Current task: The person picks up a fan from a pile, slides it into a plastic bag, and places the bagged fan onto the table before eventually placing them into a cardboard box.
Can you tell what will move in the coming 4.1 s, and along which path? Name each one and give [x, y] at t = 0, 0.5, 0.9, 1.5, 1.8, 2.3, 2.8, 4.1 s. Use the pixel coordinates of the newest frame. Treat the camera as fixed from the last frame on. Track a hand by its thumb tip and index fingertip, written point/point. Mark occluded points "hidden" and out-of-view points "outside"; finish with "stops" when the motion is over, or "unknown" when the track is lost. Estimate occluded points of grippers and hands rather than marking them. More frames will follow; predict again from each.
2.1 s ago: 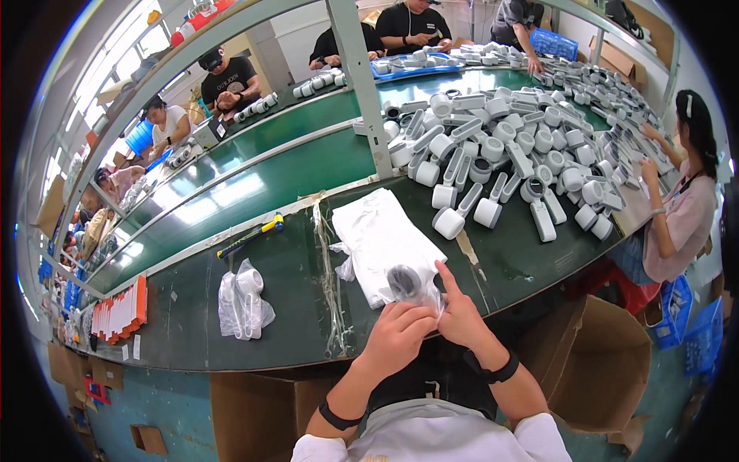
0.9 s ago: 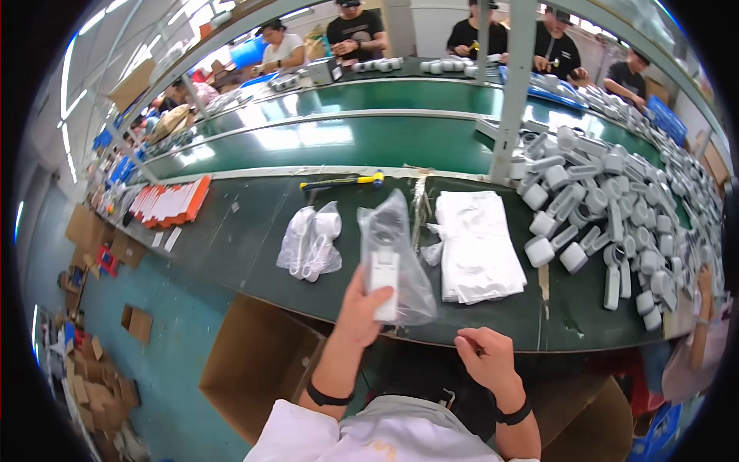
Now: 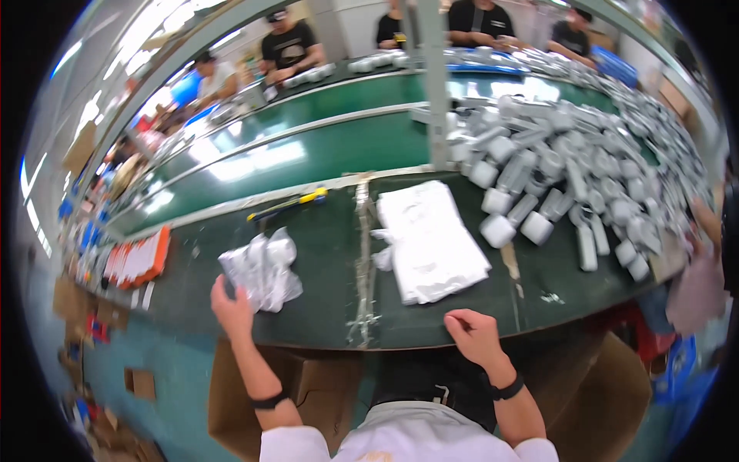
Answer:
white handheld fan: [544, 219] [544, 219] [537, 221] [535, 222] [520, 273] [464, 335] [463, 326] [464, 301]
clear plastic bag: hidden hidden hidden hidden [439, 244] [444, 250] [444, 254] [444, 258]
left hand: [240, 289]/[224, 275] [425, 300]/[426, 284] [441, 291]/[438, 282] [437, 273]/[436, 267] [442, 273]/[442, 268] [441, 287]/[443, 282] [429, 291]/[432, 289] [450, 310]/[450, 301]
right hand: [448, 318]/[448, 315] [551, 229]/[551, 213] [544, 218]/[539, 209] [544, 223]/[541, 205] [517, 284]/[512, 267] [463, 343]/[474, 293] [459, 334]/[458, 294] [457, 318]/[477, 279]

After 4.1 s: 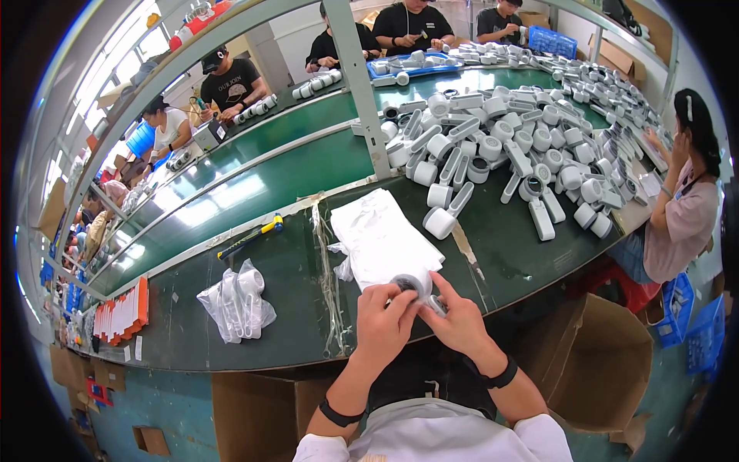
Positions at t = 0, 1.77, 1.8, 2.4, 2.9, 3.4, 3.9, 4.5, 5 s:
white handheld fan: [420, 292] [424, 290] [424, 289] [398, 299] [265, 296] [205, 323] [208, 316] stops
clear plastic bag: [393, 256] [421, 273] [421, 273] [399, 292] [263, 294] [203, 321] [206, 314] stops
white handheld fan: [447, 214] [447, 214] [447, 214] [447, 214] [447, 214] [447, 214] [447, 214] [451, 219] [457, 277]
left hand: [413, 304]/[410, 295] [422, 316]/[424, 312] [423, 319]/[426, 314] [401, 304]/[406, 291] [287, 320]/[270, 302] [216, 331]/[213, 341] [269, 318]/[260, 310] [403, 284]/[400, 279] [397, 270]/[393, 267]
right hand: [423, 311]/[436, 271] [424, 300]/[435, 273] [425, 302]/[435, 275] [417, 295]/[417, 290] [405, 334]/[406, 330] [418, 316]/[421, 314] [435, 279]/[437, 274] [467, 220]/[458, 210] [461, 295]/[461, 277]

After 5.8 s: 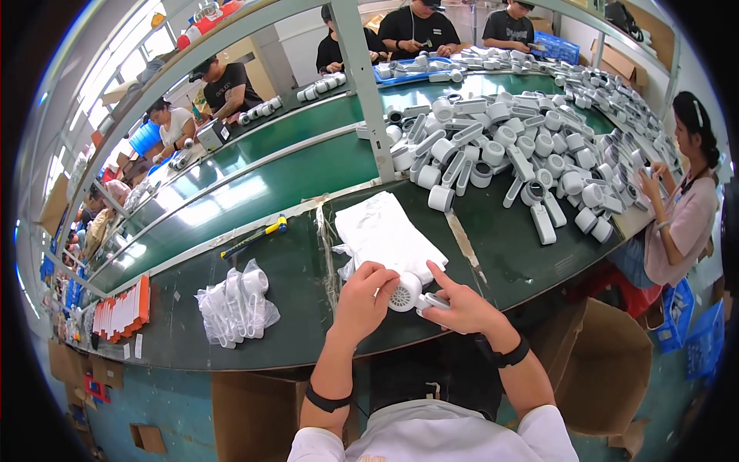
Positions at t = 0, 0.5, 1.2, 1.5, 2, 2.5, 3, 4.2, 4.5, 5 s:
white handheld fan: [416, 296] [422, 293] [422, 287] [430, 289] [430, 291] [433, 291] [424, 288] [385, 288] [369, 278] [390, 275]
clear plastic bag: [391, 248] [391, 251] [393, 253] [396, 253] [395, 254] [394, 253] [397, 259] [388, 279] [373, 271] [396, 260]
left hand: [393, 281]/[394, 276] [392, 283]/[388, 277] [385, 283]/[387, 276] [398, 285]/[389, 275] [401, 284]/[388, 277] [395, 276]/[394, 275] [410, 290]/[404, 286] [386, 297]/[393, 286] [369, 295]/[372, 289] [393, 304]/[378, 290]
right hand: [428, 313]/[433, 261] [429, 306]/[430, 275] [429, 305]/[437, 270] [434, 301]/[442, 269] [433, 298]/[433, 274] [435, 296]/[431, 276] [425, 306]/[437, 274] [422, 292]/[422, 285] [410, 312]/[412, 299] [405, 295]/[401, 284]

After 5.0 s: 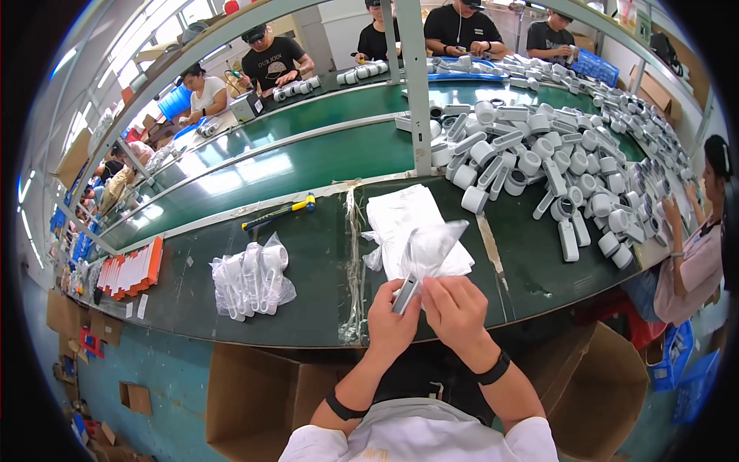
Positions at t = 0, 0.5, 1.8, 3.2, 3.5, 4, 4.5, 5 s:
white handheld fan: [416, 268] [402, 257] [403, 255] [424, 258] [440, 256] [425, 254] [418, 251] [327, 286]
clear plastic bag: [425, 254] [412, 252] [408, 252] [422, 253] [435, 253] [424, 257] [417, 263] [336, 288]
left hand: [415, 298]/[401, 282] [400, 287]/[384, 268] [382, 279]/[384, 274] [388, 284]/[398, 278] [399, 293]/[402, 284] [407, 304]/[401, 285] [369, 305]/[380, 289] [356, 303]/[359, 293]
right hand: [430, 291]/[429, 278] [424, 308]/[429, 302] [434, 287]/[441, 274] [414, 295]/[430, 265] [441, 277]/[439, 258] [433, 284]/[441, 260] [426, 288]/[435, 263] [425, 310]/[421, 301]

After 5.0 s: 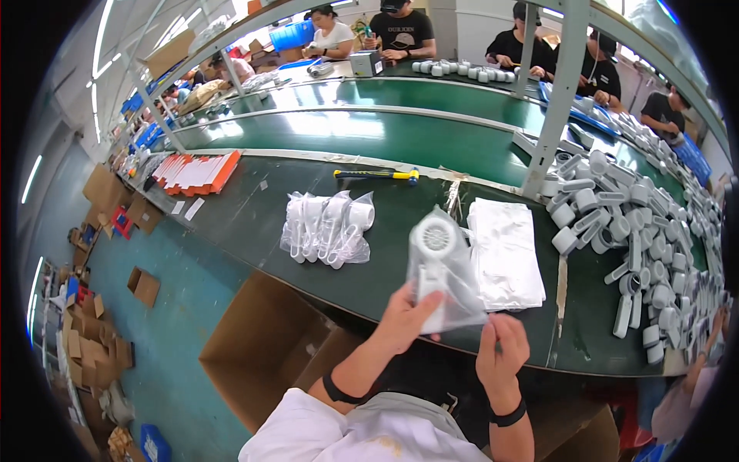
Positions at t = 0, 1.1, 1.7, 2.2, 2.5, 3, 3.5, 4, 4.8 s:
white handheld fan: [434, 266] [300, 216] [286, 227] stops
clear plastic bag: [443, 271] [301, 213] [286, 224] stops
white handheld fan: [626, 303] [626, 303] [625, 304] [589, 332] [533, 337] [501, 346] [510, 335] [516, 330] [522, 314]
clear plastic bag: hidden hidden hidden hidden [516, 259] [520, 269] [514, 270] [515, 275] [521, 307]
left hand: [435, 291]/[439, 283] [306, 235]/[300, 222] [496, 303]/[503, 291] [499, 287]/[499, 284] [507, 285]/[507, 281] [500, 299]/[504, 296] [490, 309]/[494, 305] [496, 315]/[499, 307] [500, 374]/[508, 369]
right hand: [495, 325]/[496, 315] [492, 334]/[494, 330] [612, 320]/[632, 315] [557, 360]/[567, 330] [520, 358]/[527, 336] [499, 370]/[532, 319] [504, 356]/[518, 319] [510, 347]/[522, 320] [520, 323]/[542, 303]

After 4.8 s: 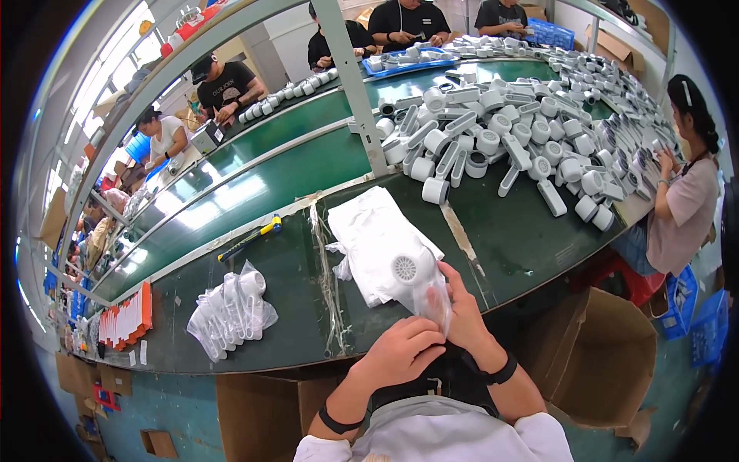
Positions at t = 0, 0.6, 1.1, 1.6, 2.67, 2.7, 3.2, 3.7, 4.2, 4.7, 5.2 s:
white handheld fan: [418, 286] [411, 281] [418, 272] [421, 272] [278, 298] [270, 300] [177, 350] [190, 330] stops
clear plastic bag: [416, 281] [406, 271] [412, 263] [410, 266] [282, 300] [274, 301] [180, 349] [189, 328] stops
left hand: [437, 348]/[439, 340] [413, 312]/[395, 291] [392, 298]/[384, 291] [393, 311]/[390, 305] [308, 301]/[300, 289] [302, 304]/[290, 292] [194, 357]/[180, 358] [200, 336]/[191, 332] [384, 300]/[381, 287] [400, 290]/[398, 284] [400, 282]/[398, 279]
right hand: [425, 294]/[440, 261] [431, 275]/[413, 275] [439, 267]/[417, 276] [439, 270]/[421, 271] [409, 308]/[408, 305] [415, 307]/[415, 305] [436, 297]/[435, 299] [437, 297]/[438, 299] [451, 265]/[453, 260] [452, 175]/[440, 162] [454, 180]/[454, 165]

